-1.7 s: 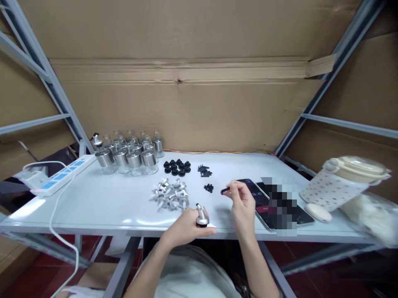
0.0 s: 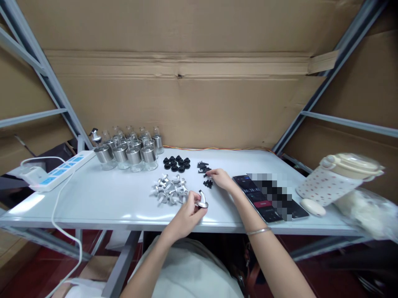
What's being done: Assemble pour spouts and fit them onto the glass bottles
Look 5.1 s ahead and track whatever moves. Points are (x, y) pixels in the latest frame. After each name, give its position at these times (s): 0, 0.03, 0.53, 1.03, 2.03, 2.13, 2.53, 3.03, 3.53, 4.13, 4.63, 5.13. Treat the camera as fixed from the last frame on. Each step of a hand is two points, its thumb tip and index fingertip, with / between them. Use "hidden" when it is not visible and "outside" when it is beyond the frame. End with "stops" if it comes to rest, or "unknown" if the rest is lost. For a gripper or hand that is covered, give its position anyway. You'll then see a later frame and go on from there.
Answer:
black spout flip lid: (205, 175) (205, 175) (199, 172) (202, 171) (206, 169) (207, 169) (209, 168) (215, 169) stops
small black spout tip: (200, 191) (201, 192) (204, 194) (204, 195) (205, 196) (205, 196) (203, 194) (204, 194) (205, 193) (206, 197) (210, 190) (223, 183)
left hand: (204, 209)/(200, 203) (205, 209)/(200, 204) (206, 213)/(203, 206) (207, 215)/(205, 207) (208, 215)/(205, 208) (207, 215)/(205, 209) (207, 212)/(205, 205) (201, 206)/(204, 201) (205, 204)/(207, 195) (204, 207)/(207, 203) (207, 210)/(207, 207) (208, 209)/(206, 208)
right hand: (213, 175)/(205, 174) (213, 175)/(205, 174) (207, 174)/(199, 172) (208, 173)/(203, 174) (209, 174)/(203, 178) (209, 174)/(203, 177) (208, 172)/(202, 172) (201, 193)/(195, 194) (206, 192)/(202, 196) (207, 196)/(205, 200) (214, 188)/(212, 190) (223, 184)/(224, 186)

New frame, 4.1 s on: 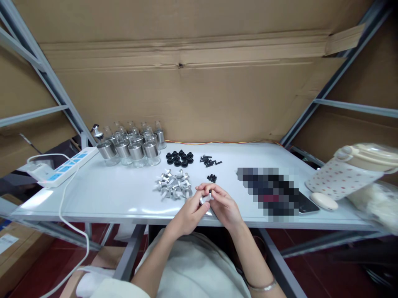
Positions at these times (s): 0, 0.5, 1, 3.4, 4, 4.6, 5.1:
silver pour spout with black stopper: (206, 198) (206, 199) (206, 200) (204, 196) (209, 197) (206, 213) (202, 215)
small black spout tip: (210, 192) (214, 184) (227, 178) hidden hidden hidden hidden
left hand: (208, 202)/(211, 198) (211, 204)/(211, 202) (212, 204)/(210, 202) (210, 201)/(208, 194) (206, 199)/(208, 193) (200, 201)/(204, 216) (191, 199)/(195, 215)
right hand: (211, 191)/(209, 195) (218, 183)/(215, 185) (227, 179)/(228, 180) (226, 199)/(226, 189) (212, 187)/(216, 203) (211, 204)/(214, 224) (203, 225)/(204, 224)

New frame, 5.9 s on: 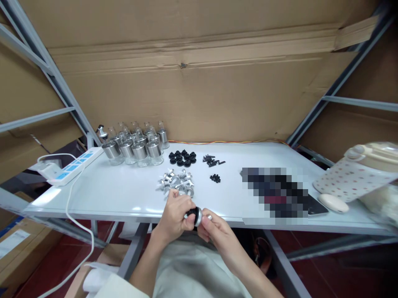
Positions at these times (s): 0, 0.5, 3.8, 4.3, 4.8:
silver pour spout with black stopper: (197, 217) (197, 226) (199, 190) stops
glass bottle with steel sleeve: (104, 142) (104, 142) (111, 161) (122, 161) (155, 161)
silver pour spout with black stopper: (103, 132) (103, 132) (86, 136) (74, 126) (150, 128)
black spout flip lid: (101, 126) (101, 126) (83, 127) (65, 109) (154, 110)
left hand: (193, 214)/(192, 216) (192, 216)/(186, 226) (103, 138)/(97, 134) (108, 132)/(107, 126) (164, 138)/(163, 127)
right hand: (202, 216)/(206, 232) (203, 226)/(199, 224) unknown

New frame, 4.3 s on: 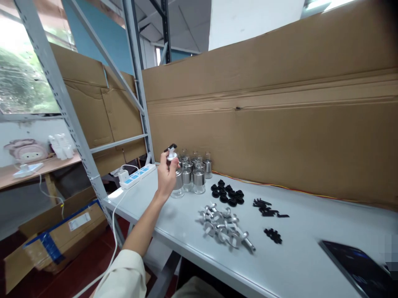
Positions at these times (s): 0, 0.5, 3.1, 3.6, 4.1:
glass bottle with steel sleeve: (177, 181) (211, 192) (163, 172) (164, 171) (167, 170)
silver pour spout with black stopper: (172, 156) (215, 168) hidden hidden hidden
black spout flip lid: (172, 147) (221, 157) hidden hidden hidden
left hand: (175, 157)/(173, 152) (222, 173)/(220, 162) (160, 155)/(157, 151) (167, 156)/(162, 151) (280, 268)/(276, 244)

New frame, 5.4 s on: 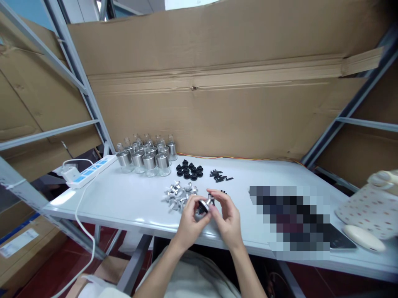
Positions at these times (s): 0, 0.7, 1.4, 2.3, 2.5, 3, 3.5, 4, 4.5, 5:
silver pour spout with black stopper: (205, 205) (201, 210) (202, 205) (205, 193) (200, 178) hidden hidden hidden hidden hidden
black spout flip lid: (211, 197) (210, 204) (223, 185) (225, 184) (225, 184) (225, 184) (225, 184) (225, 184) hidden hidden
small black spout tip: hidden hidden (205, 194) (211, 187) hidden hidden hidden hidden hidden hidden
left hand: (211, 211)/(206, 203) (206, 211)/(203, 209) (206, 207)/(207, 205) (212, 193)/(209, 188) (208, 177)/(206, 176) (189, 163)/(192, 169) (194, 162)/(193, 169) (191, 166)/(192, 170) (203, 168)/(202, 172) (201, 173)/(201, 163)
right hand: (211, 205)/(209, 196) (209, 206)/(205, 207) (227, 181)/(223, 185) (218, 191)/(215, 193) (237, 194)/(233, 195) (358, 246)/(343, 230) (356, 195)/(337, 196) (346, 226)/(338, 236) (218, 174)/(216, 177) (199, 168)/(202, 172)

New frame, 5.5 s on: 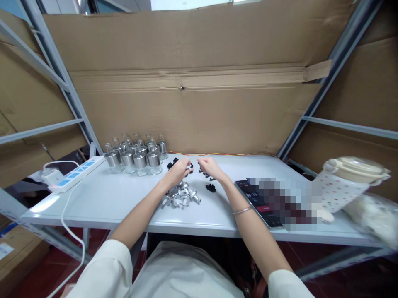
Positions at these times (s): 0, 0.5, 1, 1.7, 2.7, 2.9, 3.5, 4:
silver pour spout with black stopper: (189, 166) hidden hidden (189, 171) (186, 164) (186, 161) (190, 166) (198, 175)
small black spout tip: (198, 161) (213, 176) (212, 183) hidden hidden hidden hidden hidden
left hand: (192, 170)/(188, 168) (189, 168)/(189, 162) (184, 165)/(183, 161) (196, 176)/(193, 166) (186, 160)/(185, 164) (183, 156)/(182, 165) (187, 160)/(181, 169) (193, 178)/(195, 172)
right hand: (197, 159)/(201, 167) (212, 181)/(215, 178) (217, 188)/(214, 185) (191, 170)/(195, 172) (188, 164)/(187, 167) (188, 164)/(187, 166) (191, 164)/(193, 170) (199, 173)/(206, 181)

